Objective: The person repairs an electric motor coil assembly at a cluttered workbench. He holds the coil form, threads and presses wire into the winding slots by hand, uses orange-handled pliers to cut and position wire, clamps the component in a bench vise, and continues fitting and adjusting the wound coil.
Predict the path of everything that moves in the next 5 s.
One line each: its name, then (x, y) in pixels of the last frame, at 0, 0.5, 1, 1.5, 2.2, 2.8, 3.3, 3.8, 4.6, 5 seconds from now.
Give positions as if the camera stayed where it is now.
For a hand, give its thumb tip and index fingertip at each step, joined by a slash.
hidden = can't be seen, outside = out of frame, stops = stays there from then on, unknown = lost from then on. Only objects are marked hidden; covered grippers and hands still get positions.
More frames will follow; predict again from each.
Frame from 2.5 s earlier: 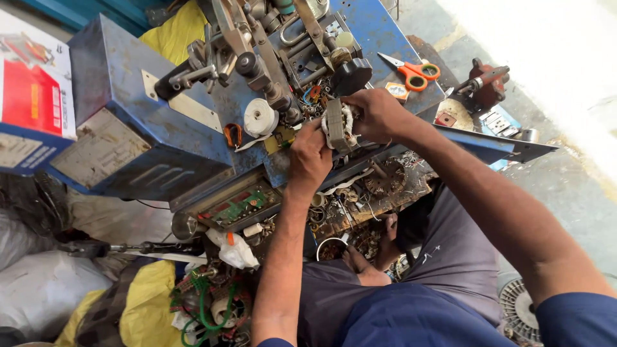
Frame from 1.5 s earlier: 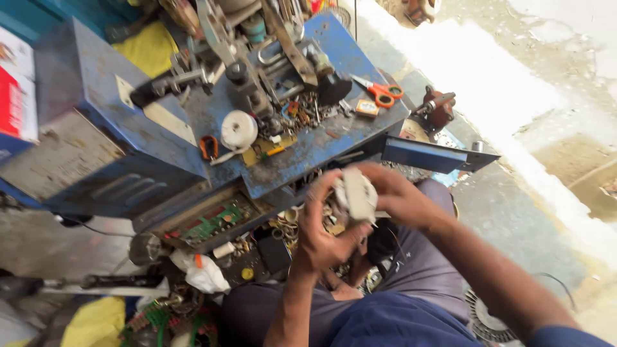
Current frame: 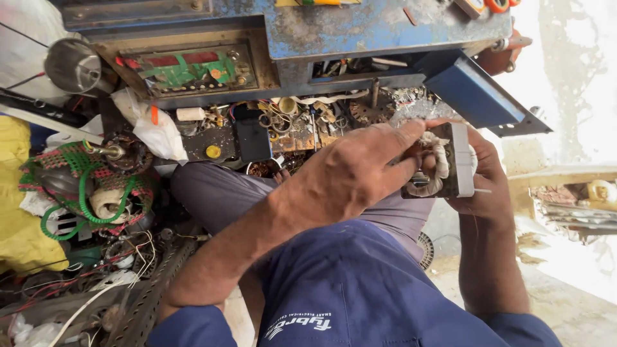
motor stator with white-wrapped copper coils: (442, 160) (439, 162) (444, 176) (450, 180) (431, 174) (427, 172) (426, 179) (430, 180) (427, 176) (419, 175)
small yellow screwdriver with green cap: (323, 2) (323, 2) outside (381, 135) hidden hidden hidden hidden hidden hidden
left hand: (404, 169)/(412, 161) (402, 173)/(405, 159) outside (348, 155)/(372, 139) (390, 189)/(404, 172) (396, 182)/(405, 169) (392, 188)/(392, 180) (380, 200)/(395, 183) (386, 198)/(393, 184) (392, 186)/(395, 175)
right hand: (445, 167)/(437, 133) (444, 160)/(431, 132) (438, 179)/(427, 144) (451, 180)/(436, 144) (450, 180)/(421, 139) (449, 183)/(418, 138) (430, 178)/(413, 143) (428, 176)/(415, 141) (416, 172)/(412, 141) (444, 180)/(406, 137)

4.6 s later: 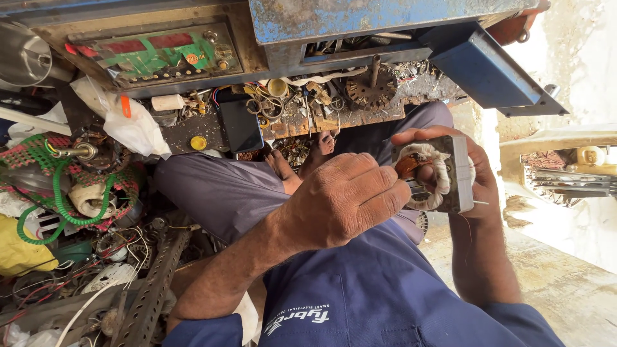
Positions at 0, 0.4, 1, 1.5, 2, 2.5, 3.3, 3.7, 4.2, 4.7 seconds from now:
motor stator with white-wrapped copper coils: (436, 174) (428, 175) (426, 169) (424, 163) (429, 169) (426, 170) (429, 166) (422, 169) (420, 178) (417, 175)
left hand: (395, 202)/(404, 188) (402, 189)/(406, 178) (389, 196)/(400, 183) (391, 188)/(397, 180) (395, 195)/(403, 175) (389, 186)/(404, 173) (387, 192)/(395, 176) (386, 184)/(391, 169) (386, 196)/(393, 179) (381, 192)/(390, 180)
right hand: (424, 170)/(420, 137) (457, 183)/(414, 132) (424, 170)/(412, 130) (431, 169)/(412, 124) (429, 168)/(419, 131) (447, 178)/(418, 129) (419, 161)/(423, 129) (430, 166)/(416, 134) (422, 179)/(413, 142) (419, 169)/(408, 142)

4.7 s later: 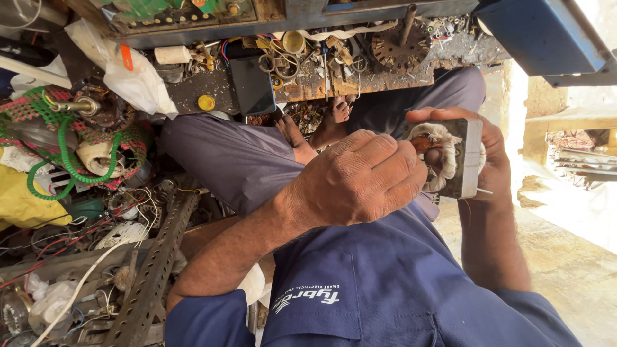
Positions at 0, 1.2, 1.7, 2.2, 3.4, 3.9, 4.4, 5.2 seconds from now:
motor stator with white-wrapped copper coils: (445, 157) (434, 159) (441, 154) (436, 153) (453, 153) (451, 148) (451, 144) (438, 135)
left hand: (405, 175)/(419, 163) (401, 182)/(404, 167) (403, 178)/(413, 162) (408, 168)/(413, 155) (423, 157)/(427, 148) (417, 149)/(411, 117) (411, 131)/(415, 125) (403, 134)/(404, 125)
right hand: (448, 151)/(440, 118) (433, 147)/(430, 115) (439, 146)/(439, 113) (442, 149)/(431, 115) (464, 151)/(450, 112) (446, 137)/(453, 109) (443, 140)/(450, 101) (446, 129)/(426, 102)

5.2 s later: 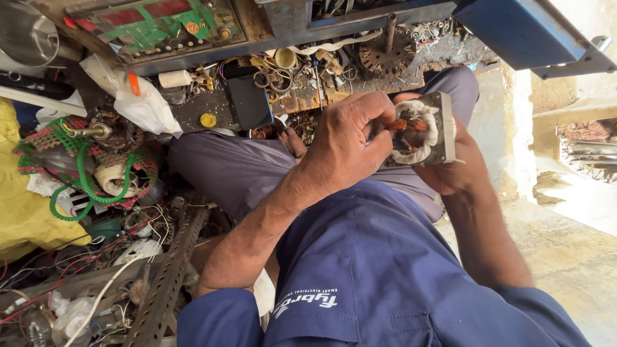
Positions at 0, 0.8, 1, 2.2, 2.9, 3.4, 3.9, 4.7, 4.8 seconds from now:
motor stator with white-wrapped copper coils: (420, 130) (425, 139) (426, 138) (443, 132) (442, 131) (438, 131) (440, 133) (430, 136) (430, 133)
left hand: (384, 132)/(382, 124) (392, 130)/(393, 122) (392, 132)/(392, 122) (313, 119)/(322, 116) (406, 149)/(423, 131) (413, 136)/(415, 119) (396, 140)/(409, 133) (403, 142)/(402, 132) (401, 144)/(404, 131)
right hand: (427, 124)/(406, 101) (421, 130)/(417, 102) (417, 129)/(415, 100) (438, 133)/(431, 94) (440, 130)/(433, 90) (438, 126)/(431, 92) (435, 125)/(430, 94) (433, 123)/(424, 98) (432, 123)/(423, 95)

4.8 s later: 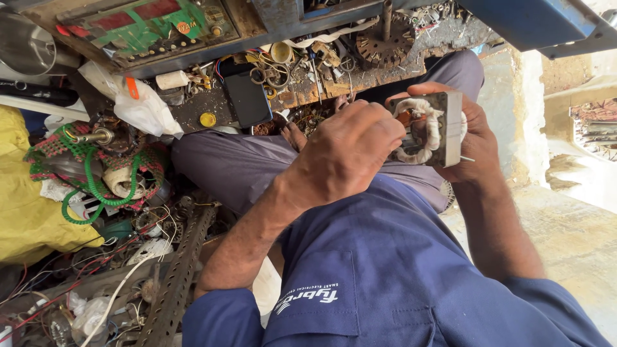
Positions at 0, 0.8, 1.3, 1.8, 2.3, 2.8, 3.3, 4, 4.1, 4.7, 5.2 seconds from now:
motor stator with white-wrapped copper coils: (427, 129) (425, 129) (429, 125) (427, 122) (425, 120) (414, 118) (407, 118) (419, 114) (420, 113) (431, 118) (434, 141)
small yellow screwdriver with green cap: hidden hidden (373, 139) (364, 130) (355, 122) (348, 114) (354, 106) (366, 100) (367, 99) (362, 109) (385, 158)
left hand: (396, 142)/(398, 129) (398, 144)/(392, 131) (390, 140)/(387, 128) (384, 129)/(390, 127) (392, 132)/(386, 131) (379, 121)/(369, 106) (380, 114)/(373, 108) (386, 106)/(384, 93) (387, 106)/(387, 94) (392, 124)/(388, 96) (362, 179)/(360, 167)
right hand: (428, 119)/(419, 91) (421, 121)/(416, 91) (431, 116)/(418, 90) (433, 117)/(422, 88) (428, 106)/(415, 86) (406, 114)/(403, 81) (412, 113)/(401, 83) (423, 107)/(412, 80) (425, 102)/(412, 78) (433, 119)/(420, 81) (428, 141)/(421, 99)

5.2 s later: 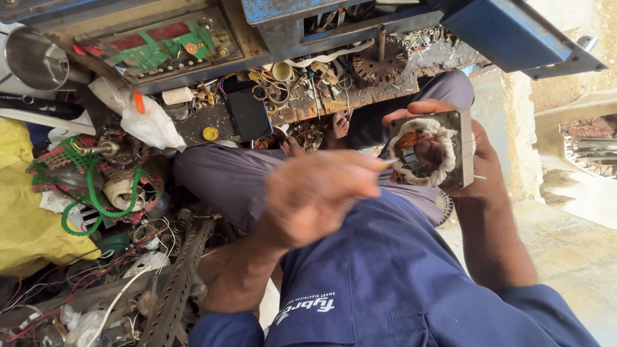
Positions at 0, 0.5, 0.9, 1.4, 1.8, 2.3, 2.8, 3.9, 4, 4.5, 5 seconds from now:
motor stator with white-wrapped copper coils: (430, 149) (428, 147) (428, 144) (427, 141) (423, 134) (416, 147) (412, 142) (400, 115) (410, 95) (443, 35) (508, 69)
small yellow screwdriver with green cap: (384, 164) hidden hidden hidden hidden hidden hidden (335, 120) (323, 116) (362, 22) hidden
left hand: (363, 184)/(360, 172) (397, 184)/(407, 168) (404, 180)/(412, 164) (391, 165)/(397, 155) (390, 161)/(399, 147) (381, 156)/(383, 143) (314, 131)/(325, 114) (372, 126)/(371, 111) (374, 112)/(356, 85) (415, 54)/outside outside
right hand: (424, 150)/(416, 110) (427, 143)/(411, 106) (424, 138)/(409, 104) (422, 139)/(408, 104) (419, 136)/(406, 104) (410, 141)/(402, 111) (413, 137)/(405, 104) (402, 121)/(392, 89) (407, 100)/(400, 74) (551, 58)/(478, 9) (522, 135)/(458, 24)

